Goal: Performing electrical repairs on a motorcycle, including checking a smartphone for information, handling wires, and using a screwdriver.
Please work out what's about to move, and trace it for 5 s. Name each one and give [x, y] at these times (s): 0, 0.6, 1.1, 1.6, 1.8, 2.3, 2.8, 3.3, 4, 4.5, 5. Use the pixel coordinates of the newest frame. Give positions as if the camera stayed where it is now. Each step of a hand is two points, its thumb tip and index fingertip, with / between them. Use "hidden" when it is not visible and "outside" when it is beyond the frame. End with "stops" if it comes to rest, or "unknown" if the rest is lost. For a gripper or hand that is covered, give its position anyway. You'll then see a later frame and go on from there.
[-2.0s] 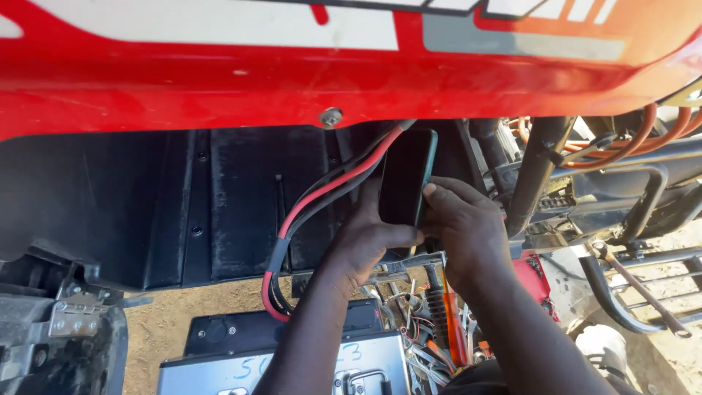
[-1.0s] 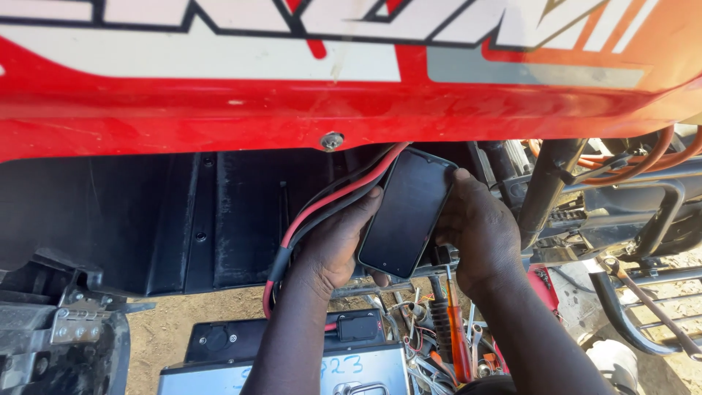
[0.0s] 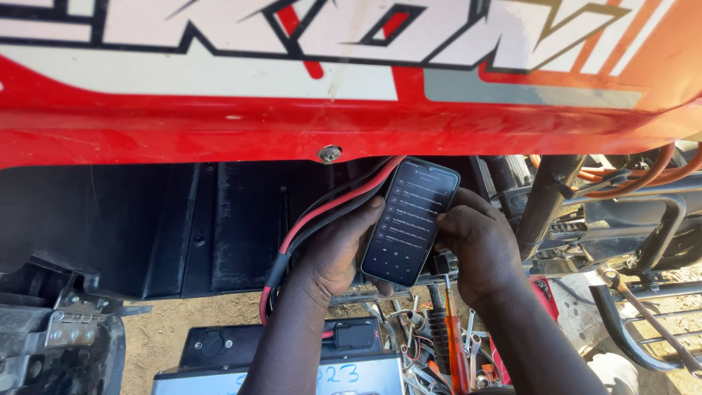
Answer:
left hand: [388, 196]/[411, 206] [385, 193]/[410, 213] [387, 196]/[413, 216] [390, 192]/[421, 206] [387, 191]/[417, 203] [392, 194]/[420, 207] [389, 196]/[418, 208] [390, 198]/[418, 207] [390, 200]/[404, 199] [404, 225]/[419, 176] [426, 251]/[425, 182]
right hand: [434, 217]/[427, 197] [441, 214]/[426, 190] [436, 210]/[431, 192] [433, 206]/[430, 192] [433, 204]/[430, 191] [439, 200]/[433, 188] [434, 202]/[433, 188] [433, 198]/[430, 189] [435, 208]/[428, 189] [434, 239]/[419, 222] [427, 245]/[415, 224]

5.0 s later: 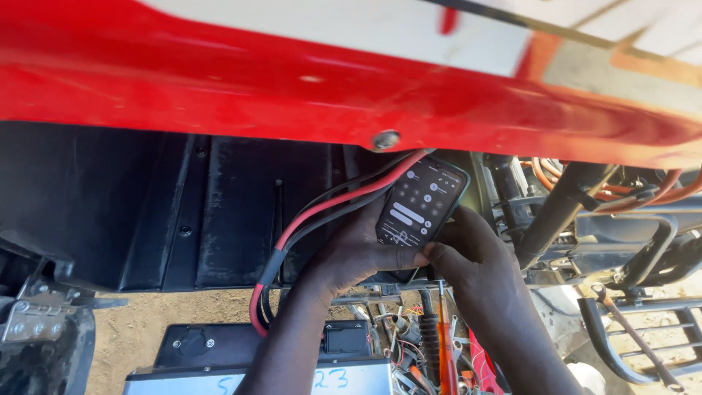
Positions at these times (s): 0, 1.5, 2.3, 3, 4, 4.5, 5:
smartphone with teal edge: [418, 215] [407, 213] [374, 200] [388, 197] [360, 176] [360, 167] [358, 167]
left hand: [431, 255]/[429, 184] [412, 268]/[393, 173] [389, 219]/[363, 238] [399, 218]/[392, 225] [380, 192]/[380, 190] [391, 181]/[380, 193] [375, 188]/[391, 180]
right hand: [431, 249]/[417, 226] [416, 278]/[405, 243] [409, 339]/[398, 309] [412, 337]/[402, 308] [410, 348]/[400, 310] unknown

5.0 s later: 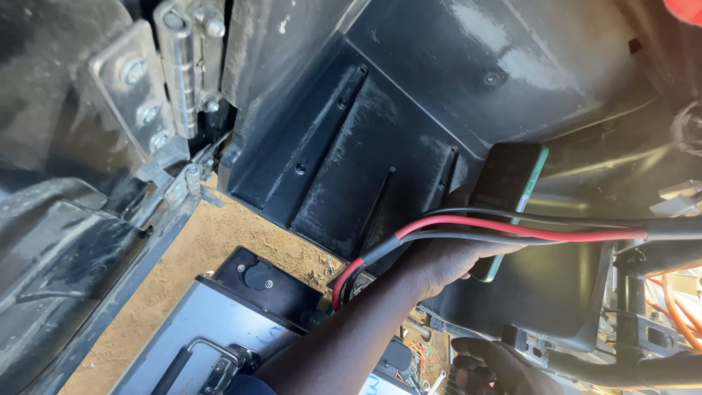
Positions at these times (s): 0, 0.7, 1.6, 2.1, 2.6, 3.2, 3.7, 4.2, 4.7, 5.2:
smartphone with teal edge: [506, 208] [497, 207] [518, 238] [553, 296] [544, 294] [535, 295] [533, 285] [527, 267] [540, 273] [542, 278]
left hand: [528, 241]/[524, 237] [516, 240]/[509, 234] [533, 268]/[520, 245] [563, 338]/[555, 278] [568, 340]/[522, 269] [552, 271]/[519, 275] [546, 252]/[520, 259] [546, 239]/[512, 230] [557, 253]/[521, 215] [546, 253]/[522, 225]
right hand: [462, 378]/[452, 343] [460, 360]/[455, 333] [523, 366]/[503, 346] [584, 320]/[548, 311] [581, 330]/[545, 300] [573, 289]/[545, 283] [577, 295]/[544, 279] [504, 328]/[503, 284] [518, 340]/[506, 291] [527, 320]/[512, 306]

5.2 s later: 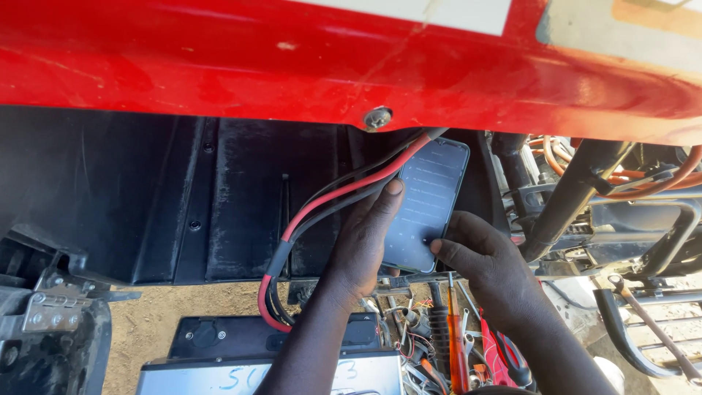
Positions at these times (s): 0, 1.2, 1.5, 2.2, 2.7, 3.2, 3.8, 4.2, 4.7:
right hand: [432, 244]/[424, 237] [432, 233]/[422, 236] [437, 225]/[437, 248] [438, 226]/[444, 251] [434, 241]/[419, 234] [435, 240]/[419, 233] [433, 244]/[420, 240] [433, 243]/[422, 243] [432, 241]/[424, 248]

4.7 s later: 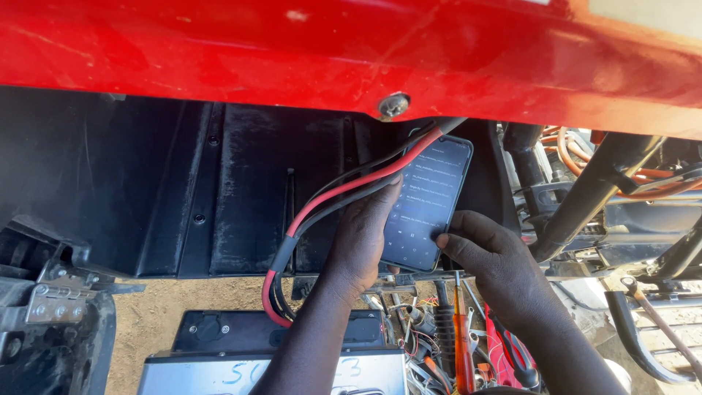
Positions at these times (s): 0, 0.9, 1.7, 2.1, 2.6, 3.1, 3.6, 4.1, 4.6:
left hand: [395, 181]/[403, 159] [392, 176]/[395, 153] [394, 171]/[394, 145] [397, 179]/[402, 154] [404, 183]/[411, 153] [399, 181]/[405, 154] stops
right hand: [441, 238]/[432, 245] [440, 237]/[429, 239] [461, 224]/[448, 206] [462, 224]/[467, 178] [460, 227]/[466, 180] [460, 228]/[461, 179] [461, 227]/[461, 179] [462, 229]/[461, 183] [462, 227]/[453, 193]

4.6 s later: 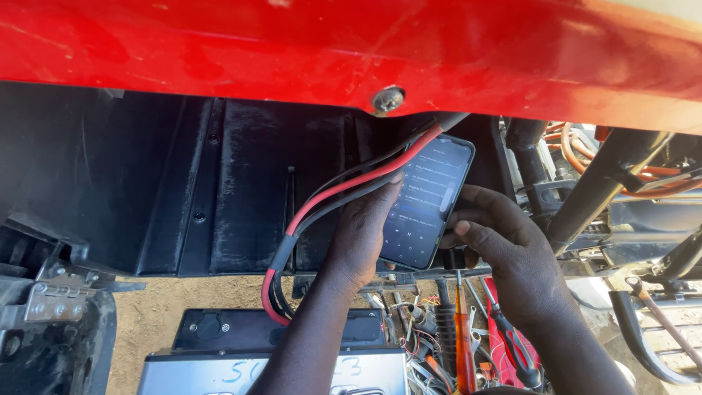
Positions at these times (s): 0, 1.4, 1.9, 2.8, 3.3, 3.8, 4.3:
left hand: [397, 181]/[401, 154] [393, 174]/[395, 145] [396, 178]/[402, 156] [410, 185]/[424, 162] [409, 181]/[419, 172] [406, 175]/[415, 180] [403, 170]/[414, 189]
right hand: [463, 226]/[454, 191] [462, 227]/[447, 203] [459, 226]/[446, 204] [468, 197]/[456, 208] [462, 200]/[451, 202] [457, 204]/[448, 205] [454, 208]/[444, 209]

